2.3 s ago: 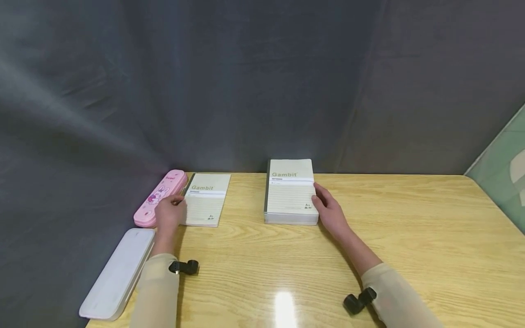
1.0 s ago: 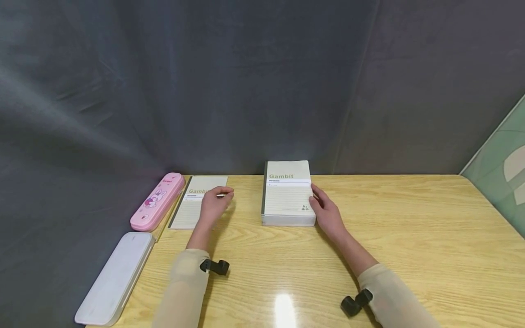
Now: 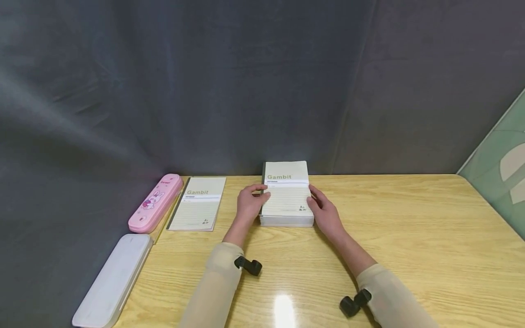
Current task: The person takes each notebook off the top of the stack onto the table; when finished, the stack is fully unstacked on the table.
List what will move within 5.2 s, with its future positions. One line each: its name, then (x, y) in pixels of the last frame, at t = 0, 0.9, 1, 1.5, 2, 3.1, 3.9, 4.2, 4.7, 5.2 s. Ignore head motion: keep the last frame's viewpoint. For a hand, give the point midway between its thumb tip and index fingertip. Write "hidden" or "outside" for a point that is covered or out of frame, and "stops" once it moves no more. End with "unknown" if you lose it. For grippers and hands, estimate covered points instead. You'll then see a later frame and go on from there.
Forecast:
beige Gambit notebook: (286, 189) (274, 189) (272, 189) (255, 191) (246, 195) (239, 201) stops
left hand: (275, 190) (264, 189) (261, 189) (242, 192) (233, 196) (227, 200) (248, 193) (265, 190) (273, 192) (273, 190)

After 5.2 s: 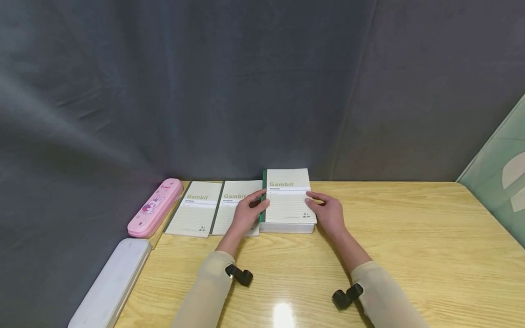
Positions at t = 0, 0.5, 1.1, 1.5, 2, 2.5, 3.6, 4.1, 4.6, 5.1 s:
beige Gambit notebook: (290, 195) (293, 195) (307, 195) (322, 198) (343, 198) (340, 203) (336, 207) stops
right hand: (313, 196) (318, 196) (333, 196) (348, 198) (366, 199) (364, 202) (358, 208) (346, 198) (318, 199) (312, 198)

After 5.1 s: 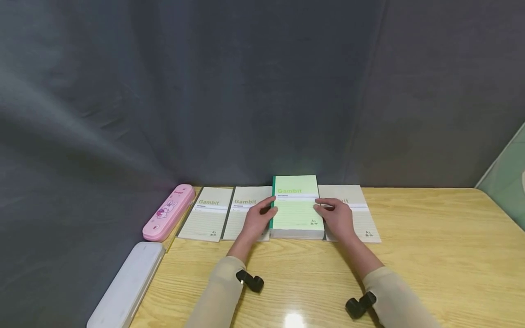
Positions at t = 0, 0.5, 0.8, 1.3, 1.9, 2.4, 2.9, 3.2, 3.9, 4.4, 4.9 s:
green Gambit notebook: (296, 201) (297, 201) (300, 201) (304, 202) (310, 202) (335, 201) (362, 209) (373, 211) (395, 214) (399, 212) (400, 212)
right hand: (322, 203) (323, 203) (326, 203) (328, 202) (335, 202) (361, 202) (389, 210) (403, 212) (426, 214) (433, 212) (433, 210)

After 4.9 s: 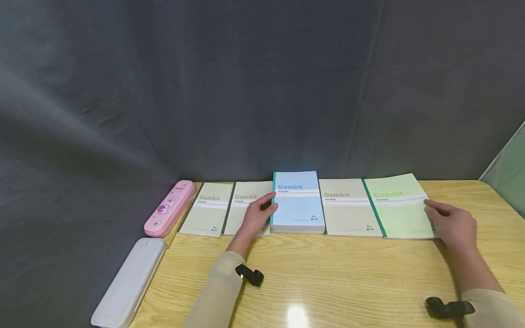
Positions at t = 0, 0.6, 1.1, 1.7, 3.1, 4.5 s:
blue Gambit notebook: (297, 198) (297, 198) (297, 198) (297, 198) (299, 198) (330, 198)
right hand: (436, 204) (437, 201) (383, 197) (341, 197) (325, 198) (359, 199)

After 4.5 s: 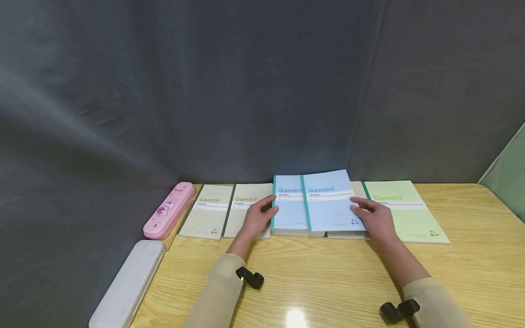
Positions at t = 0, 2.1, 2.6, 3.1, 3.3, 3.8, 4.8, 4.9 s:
blue Gambit notebook: (331, 200) hidden (461, 211) stops

